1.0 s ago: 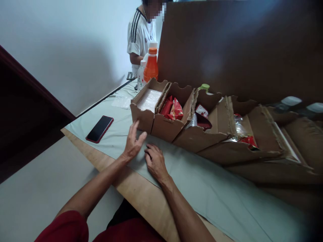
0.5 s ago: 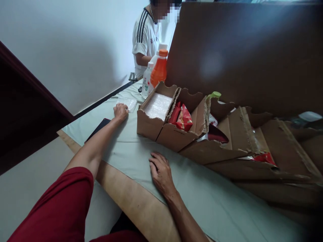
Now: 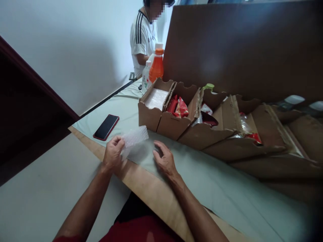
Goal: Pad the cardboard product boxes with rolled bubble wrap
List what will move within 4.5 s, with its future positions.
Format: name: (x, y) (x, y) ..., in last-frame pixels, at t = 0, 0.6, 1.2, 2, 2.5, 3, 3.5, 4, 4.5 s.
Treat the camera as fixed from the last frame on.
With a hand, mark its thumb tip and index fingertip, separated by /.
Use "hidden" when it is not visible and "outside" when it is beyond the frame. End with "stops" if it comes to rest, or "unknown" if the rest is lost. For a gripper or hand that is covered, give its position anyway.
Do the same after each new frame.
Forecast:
clear bubble wrap sheet: (134, 138) (197, 210) (202, 203) (197, 192) (204, 196) (204, 196) (199, 203) (191, 189) (194, 192)
left hand: (125, 140)/(122, 144) (187, 183)/(178, 172) (178, 179)/(177, 163) (178, 188)/(186, 187) (178, 181)/(185, 176) (175, 176)/(177, 177) (182, 180)/(179, 179) (174, 167)/(175, 156) (178, 125)/(182, 125)
right hand: (155, 152)/(151, 144) (214, 203)/(203, 201) (229, 214)/(222, 210) (196, 202)/(191, 189) (235, 209)/(232, 199) (240, 215)/(238, 209) (235, 209)/(235, 201) (222, 196)/(223, 186) (220, 193)/(221, 186)

